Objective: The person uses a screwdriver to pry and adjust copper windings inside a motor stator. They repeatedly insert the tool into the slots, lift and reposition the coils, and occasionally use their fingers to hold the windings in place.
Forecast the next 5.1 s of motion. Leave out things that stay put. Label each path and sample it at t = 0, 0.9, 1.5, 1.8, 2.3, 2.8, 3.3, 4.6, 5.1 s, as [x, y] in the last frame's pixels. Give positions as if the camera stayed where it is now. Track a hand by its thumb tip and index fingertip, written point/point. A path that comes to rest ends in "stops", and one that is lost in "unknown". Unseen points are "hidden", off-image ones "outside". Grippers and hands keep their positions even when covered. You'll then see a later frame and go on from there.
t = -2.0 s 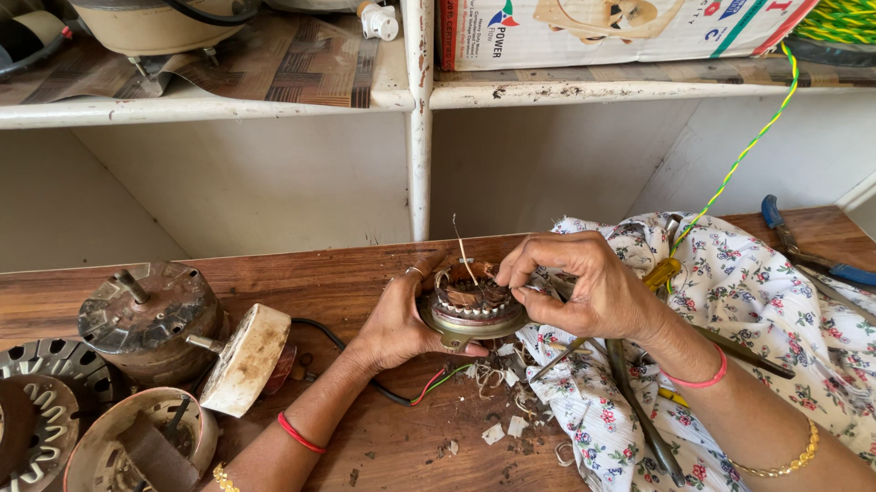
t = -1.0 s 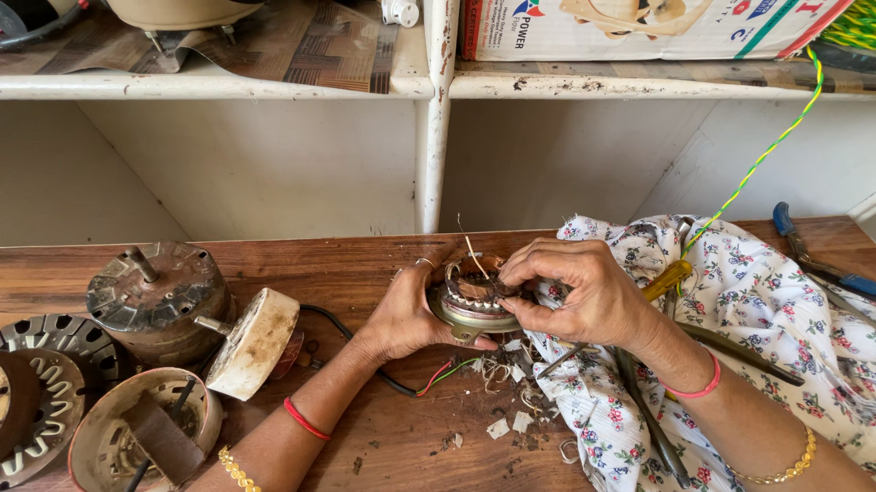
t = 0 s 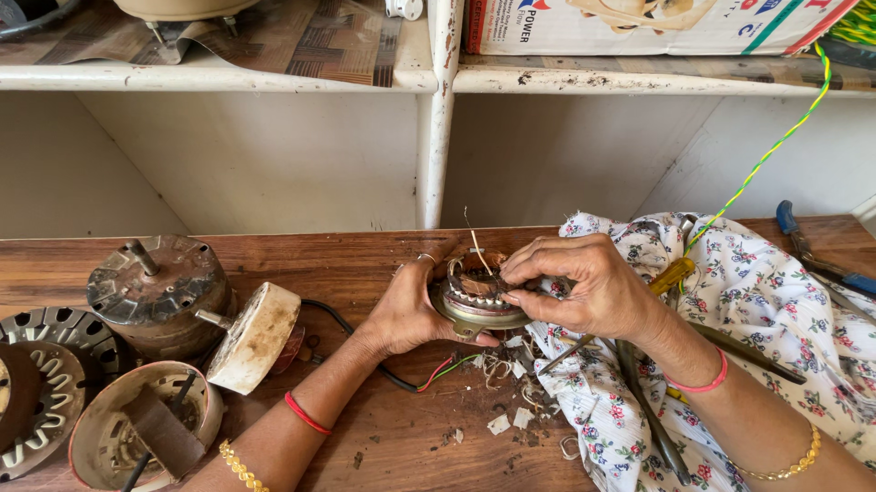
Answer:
motor stator with copper windings: [479, 295] [479, 296] [479, 295] [483, 299] [494, 315] [496, 327] stops
left hand: [487, 350]/[461, 235] [487, 351]/[461, 234] [488, 351]/[463, 236] [489, 357]/[458, 232] [484, 368]/[467, 236] [458, 400]/[483, 257] [475, 305]/[481, 286] [481, 370]/[475, 347] [459, 351]/[456, 323]
right hand: [516, 301]/[509, 280] [510, 308]/[512, 281] [513, 307]/[513, 284] [518, 311]/[512, 287] [509, 289]/[492, 277] [494, 319]/[491, 315] [487, 326]/[487, 322] [502, 317]/[490, 302] [499, 314]/[490, 302]

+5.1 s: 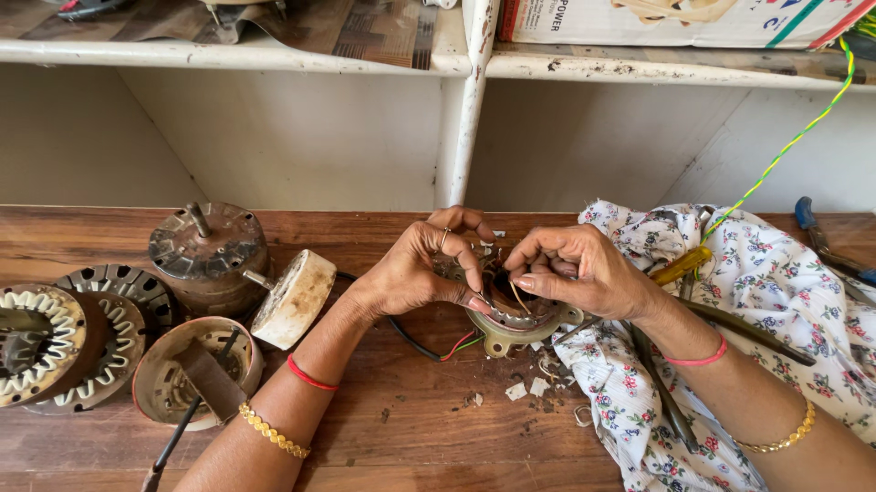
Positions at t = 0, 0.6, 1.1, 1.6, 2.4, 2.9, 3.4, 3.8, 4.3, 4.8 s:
left hand: [484, 316]/[482, 290] [474, 305]/[461, 279] [443, 206]/[453, 228] [463, 220]/[461, 231] [475, 221]/[469, 230] stops
right hand: [522, 284]/[512, 274] [557, 233]/[547, 239] [563, 215]/[549, 220] [519, 283]/[535, 247] [551, 232]/[539, 244] [526, 252]/[524, 256] [515, 262]/[517, 246] [522, 261]/[518, 247] [513, 255]/[517, 251] [529, 248]/[525, 252]

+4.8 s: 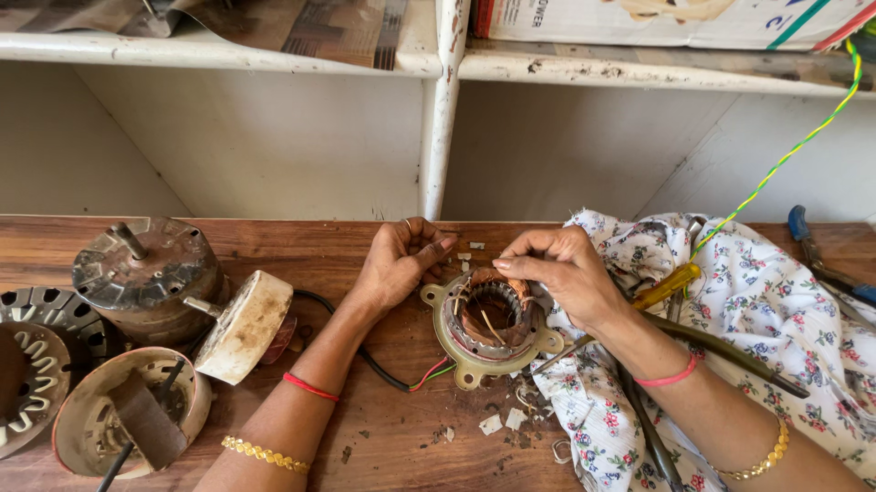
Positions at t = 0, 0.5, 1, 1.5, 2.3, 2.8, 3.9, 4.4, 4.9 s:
motor stator with copper windings: [490, 318] [490, 318] [490, 318] [490, 318] [500, 304] [492, 312] [489, 307] [510, 281] [502, 280]
left hand: [451, 242]/[446, 249] [449, 241]/[444, 247] [448, 238]/[443, 247] [447, 240]/[446, 246] [524, 372]/[447, 218] [479, 382]/[456, 205] [487, 382]/[458, 202] [493, 344]/[455, 231] [480, 329]/[467, 262]
right hand: [504, 266]/[500, 270] [508, 257]/[501, 260] [523, 236]/[506, 244] [511, 261]/[507, 263] [515, 236]/[515, 244] [519, 260]/[523, 266] [514, 250]/[516, 244] [557, 225]/[566, 212] [551, 243]/[552, 239]

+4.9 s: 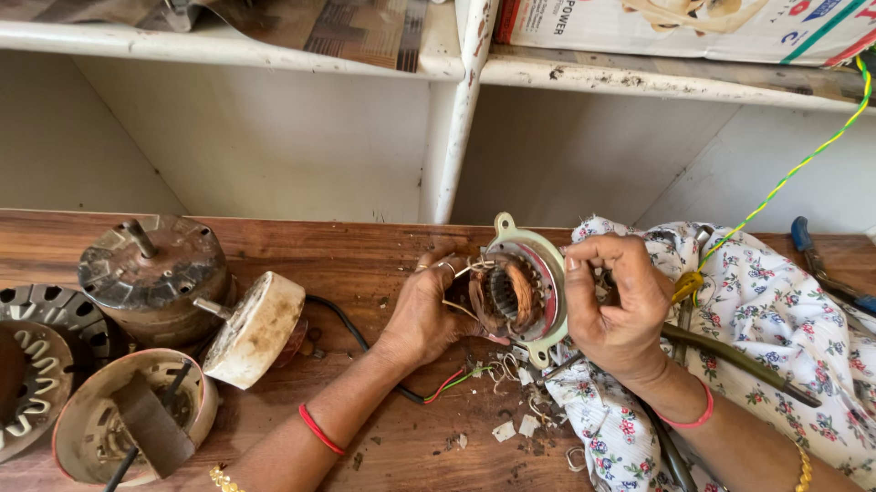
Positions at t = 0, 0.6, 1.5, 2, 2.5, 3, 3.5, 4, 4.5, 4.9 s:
left hand: [496, 339]/[483, 269] [492, 336]/[475, 257] [458, 316]/[462, 251] [463, 332]/[468, 245] [452, 281]/[444, 264] [492, 320]/[493, 305] [503, 319]/[499, 299] [403, 225]/[405, 223] [398, 216]/[441, 223] [478, 321]/[454, 219]
right hand: [578, 254]/[580, 250] [577, 260]/[577, 250] [562, 275]/[560, 262] [560, 289]/[557, 271] [555, 288]/[550, 266] [559, 283]/[550, 266] [559, 281]/[553, 257] [551, 283]/[552, 259] [547, 285]/[538, 270] [528, 312]/[536, 272]

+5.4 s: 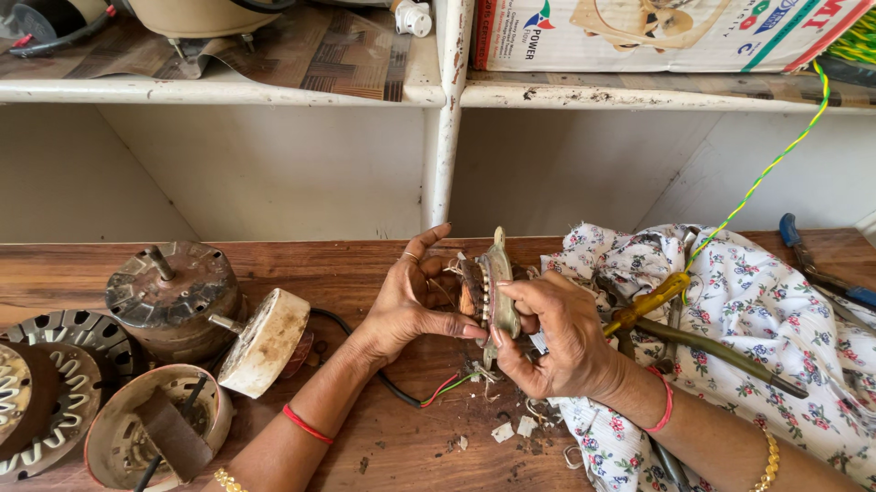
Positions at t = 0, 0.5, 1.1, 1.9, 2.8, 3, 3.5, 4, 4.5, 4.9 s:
left hand: [472, 333]/[448, 226] [470, 333]/[445, 226] [477, 341]/[445, 227] [476, 346]/[450, 226] [482, 346]/[448, 225] [483, 348]/[447, 226] [483, 346]/[446, 226] [461, 337]/[450, 230] stops
right hand: [500, 333]/[505, 285] [499, 334]/[503, 283] [511, 326]/[498, 305] [506, 320]/[500, 296] [511, 315]/[517, 265] [514, 317]/[514, 265] [507, 308]/[522, 257] [493, 332]/[504, 271] [499, 327]/[505, 275] [493, 326]/[492, 297]

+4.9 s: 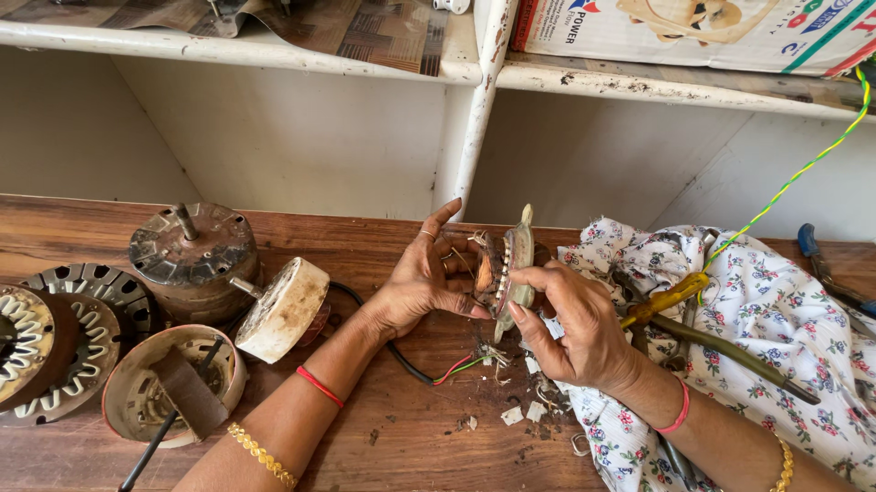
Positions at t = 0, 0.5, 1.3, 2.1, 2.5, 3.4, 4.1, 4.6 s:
motor stator with copper windings: [508, 272] [509, 271] [526, 274] [496, 271] stops
yellow-handled screwdriver: [665, 299] [665, 299] [665, 299] [665, 299] [675, 294] [682, 268] [684, 271] [682, 285]
left hand: [481, 312]/[462, 198] [483, 316]/[464, 198] [508, 312]/[471, 218] [511, 321]/[429, 197] [507, 317]/[427, 196] [509, 319]/[439, 195] [505, 321]/[444, 198] [504, 320]/[447, 200]
right hand: [516, 306]/[518, 276] [522, 304]/[528, 281] [572, 263]/[577, 242] [550, 267]/[551, 268] [592, 371]/[590, 349] [545, 281]/[551, 277] stops

